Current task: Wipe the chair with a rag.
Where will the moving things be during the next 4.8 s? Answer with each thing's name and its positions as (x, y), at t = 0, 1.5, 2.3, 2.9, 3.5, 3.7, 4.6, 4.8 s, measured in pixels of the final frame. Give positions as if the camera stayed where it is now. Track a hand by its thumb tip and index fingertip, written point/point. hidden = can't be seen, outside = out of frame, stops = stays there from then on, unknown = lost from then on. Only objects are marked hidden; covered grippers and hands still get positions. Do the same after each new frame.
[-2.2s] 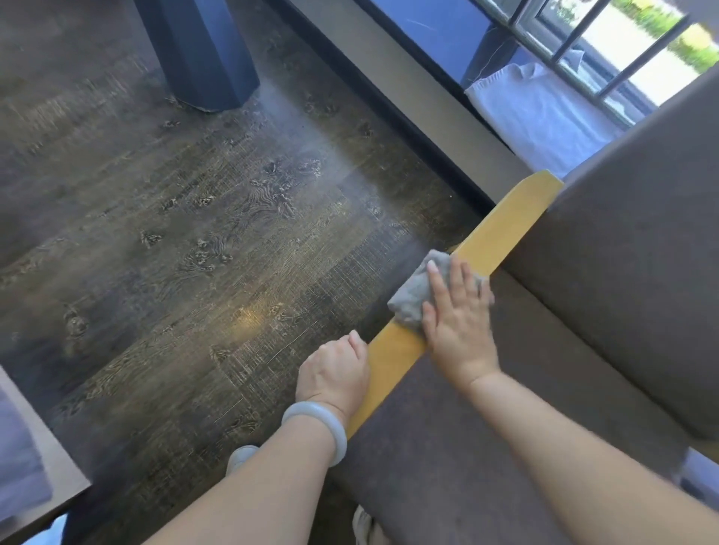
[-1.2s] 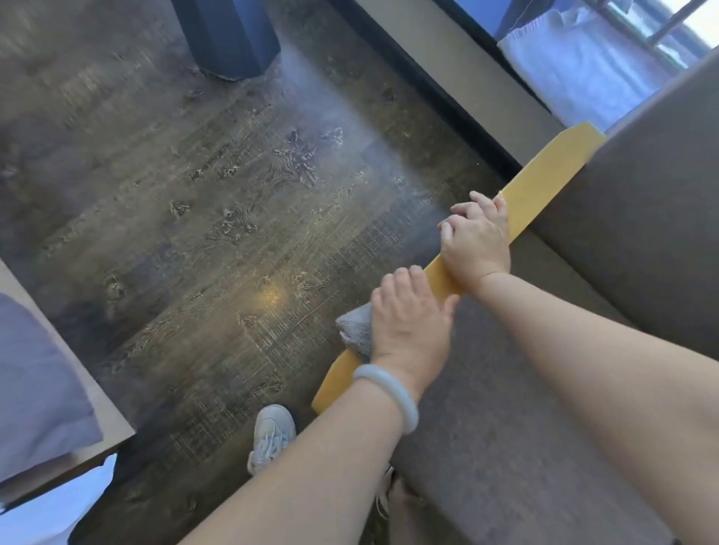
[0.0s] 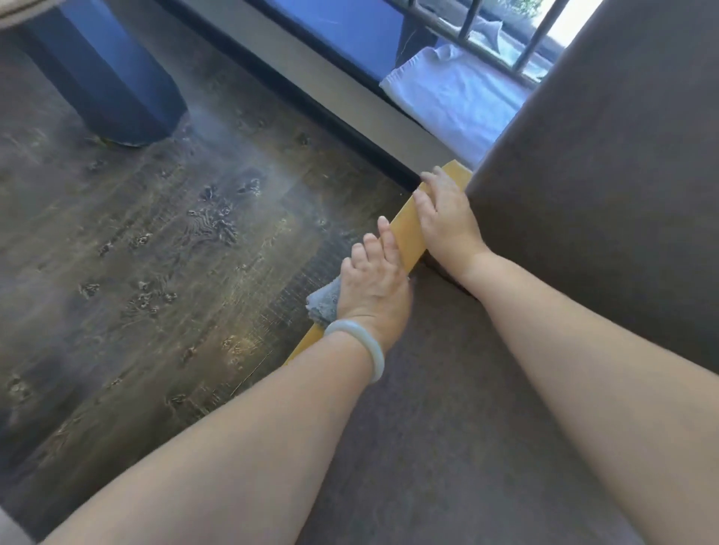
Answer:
gray rag: (337, 299) (459, 379) outside outside outside outside outside outside
left hand: (411, 270)/(376, 216) (340, 326)/(319, 335) (359, 322)/(328, 311) outside outside outside outside outside
right hand: (420, 189)/(423, 172) (450, 400)/(488, 386) outside outside outside outside outside outside

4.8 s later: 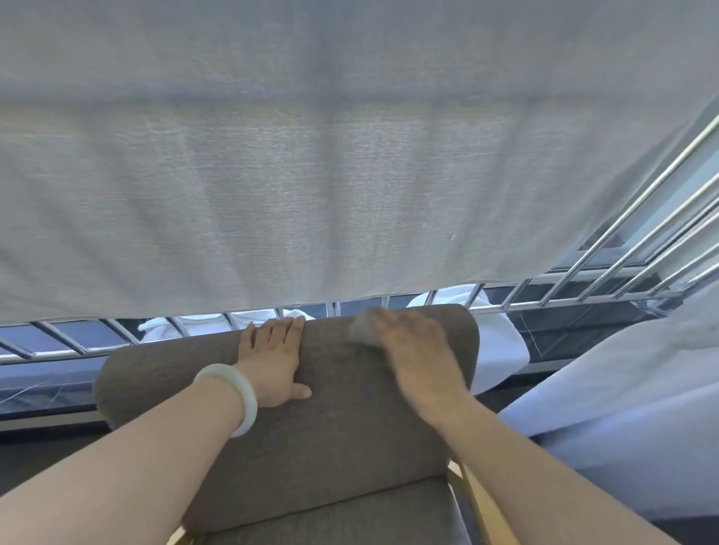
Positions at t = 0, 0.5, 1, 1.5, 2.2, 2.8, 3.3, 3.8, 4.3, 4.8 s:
gray rag: (376, 328) (340, 335) (205, 353) (314, 331) (275, 387) (425, 371) (419, 408) (285, 434) (269, 461) (363, 448)
left hand: (314, 383)/(299, 309) (310, 383)/(301, 309) (184, 398)/(158, 323) (135, 397)/(142, 333) (186, 351)/(186, 321) (230, 339)/(198, 348) (213, 326)/(203, 351) (204, 335)/(200, 344) (231, 383)/(221, 339) (189, 517)/(175, 464)
right hand: (391, 349)/(369, 327) (330, 351)/(318, 324) (191, 371)/(189, 339) (303, 337)/(306, 325) (290, 408)/(243, 397) (427, 394)/(431, 360) (416, 433)/(427, 400) (288, 431)/(302, 423) (272, 456)/(295, 448) (353, 446)/(374, 439)

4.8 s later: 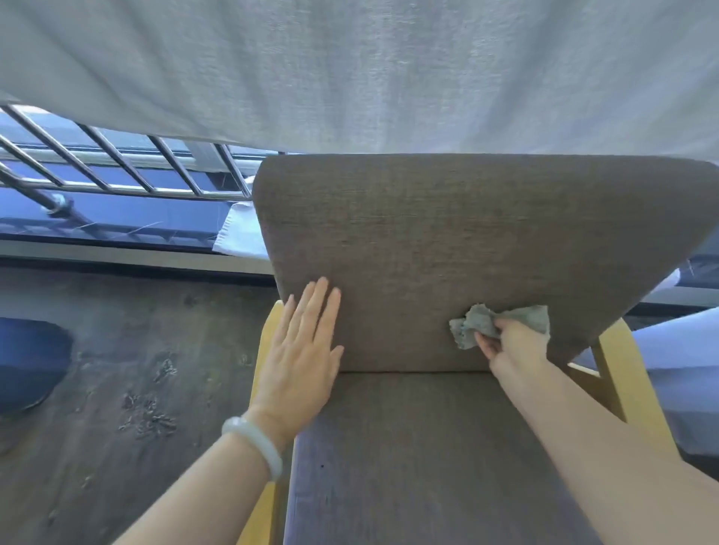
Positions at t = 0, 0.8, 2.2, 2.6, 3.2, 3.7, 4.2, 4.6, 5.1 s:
gray rag: (494, 325) (310, 330) (457, 360) (580, 316) (329, 389) (430, 391) (515, 391) (375, 419) (391, 435)
left hand: (336, 343)/(326, 291) (286, 398)/(277, 357) (288, 400)/(278, 358) (287, 400)/(279, 358) (286, 398)/(278, 356) (286, 397)/(279, 355) (368, 463)/(338, 411) (393, 479)/(332, 419) (393, 488)/(337, 420)
right hand: (487, 320)/(505, 319) (316, 328)/(323, 322) (458, 353)/(456, 349) (585, 308)/(599, 302) (342, 407)/(332, 383) (437, 408)/(430, 375) (525, 408)/(530, 376) (387, 434)/(371, 407) (400, 454)/(391, 419)

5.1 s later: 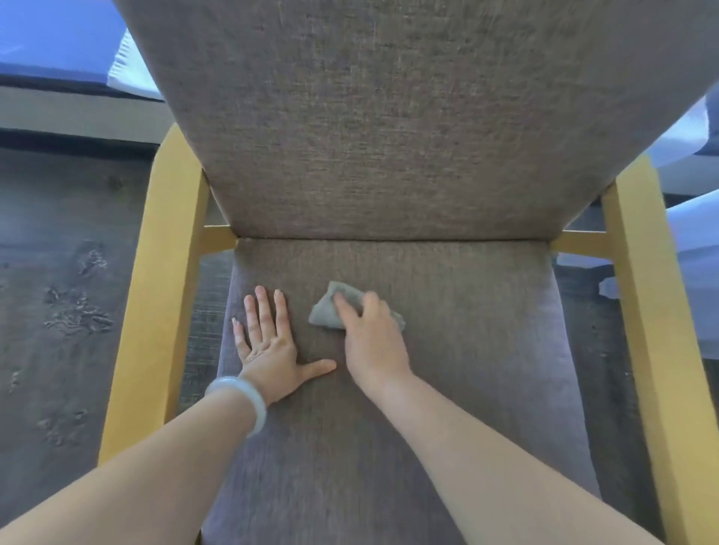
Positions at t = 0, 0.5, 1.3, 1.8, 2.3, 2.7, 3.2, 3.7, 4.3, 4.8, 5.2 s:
gray rag: (343, 308) (440, 338) (286, 417) (500, 443) (451, 480) (333, 531) (321, 515) (246, 532) (386, 538) outside outside
left hand: (341, 361)/(273, 289) (300, 458)/(283, 345) (235, 447)/(253, 369) outside/(285, 422) outside/(279, 454) (273, 541)/(300, 458) (216, 543)/(237, 466) (188, 524)/(231, 502) outside/(314, 485) outside/(318, 494) outside
right hand: (353, 328)/(343, 289) (435, 357)/(447, 332) (274, 447)/(282, 395) (489, 476)/(518, 438) (468, 519)/(475, 467) outside/(342, 509) outside/(316, 494) outside/(238, 522) outside/(386, 518) outside outside

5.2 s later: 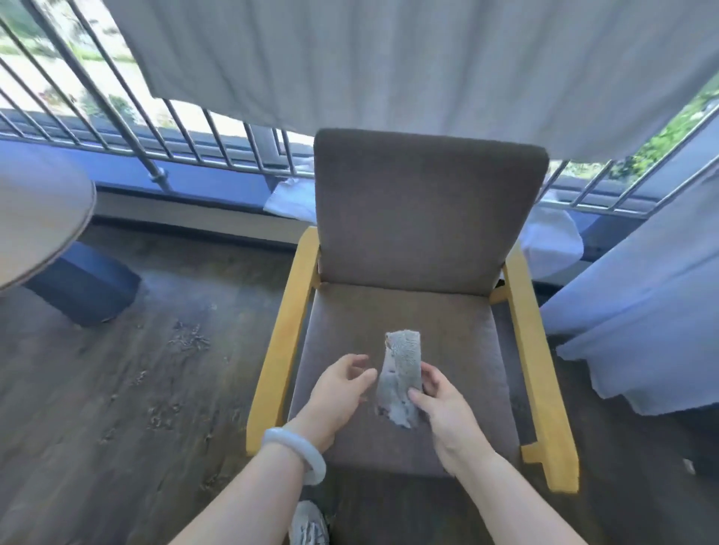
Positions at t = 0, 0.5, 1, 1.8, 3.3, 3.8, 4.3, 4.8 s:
gray rag: (400, 376) (233, 235) (171, 170) (296, 77) (380, 156) (419, 210) (391, 246) (379, 235)
left hand: (374, 368)/(370, 358) (242, 282)/(217, 284) (135, 151)/(149, 147) (281, 51)/(312, 91) (371, 159)/(378, 160) (408, 211)/(425, 214) (385, 244)/(397, 252) unknown
right hand: (410, 393)/(408, 367) (241, 256)/(251, 261) (212, 158)/(198, 156) (312, 56)/(300, 59) (423, 171)/(421, 172) (453, 205)/(450, 213) (407, 237)/(413, 255) (392, 239)/(391, 256)

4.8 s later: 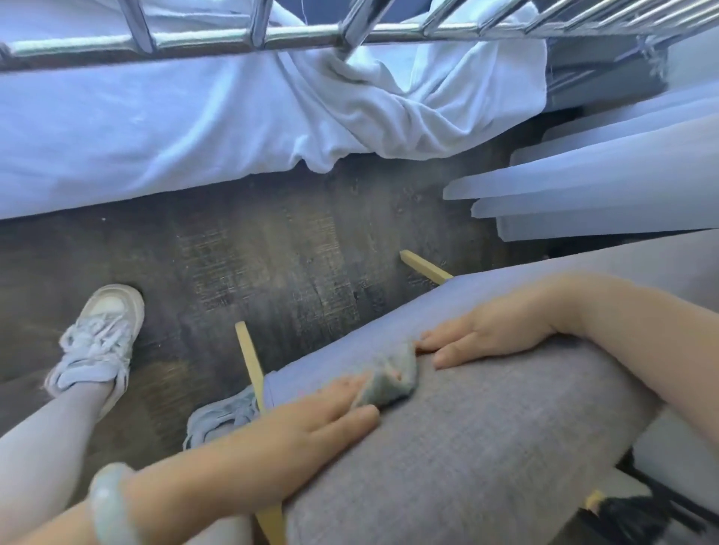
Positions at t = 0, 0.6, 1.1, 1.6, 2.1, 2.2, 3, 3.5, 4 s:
gray rag: (392, 358) (363, 377) (407, 347) (371, 360) (312, 359) (323, 373) (366, 356) (431, 325) (490, 297)
right hand: (428, 361)/(408, 353) (431, 353)/(417, 344) (433, 328)/(424, 329) (411, 368)/(390, 356) (369, 372)/(356, 363) (368, 374)/(355, 363) (380, 365)/(391, 369) unknown

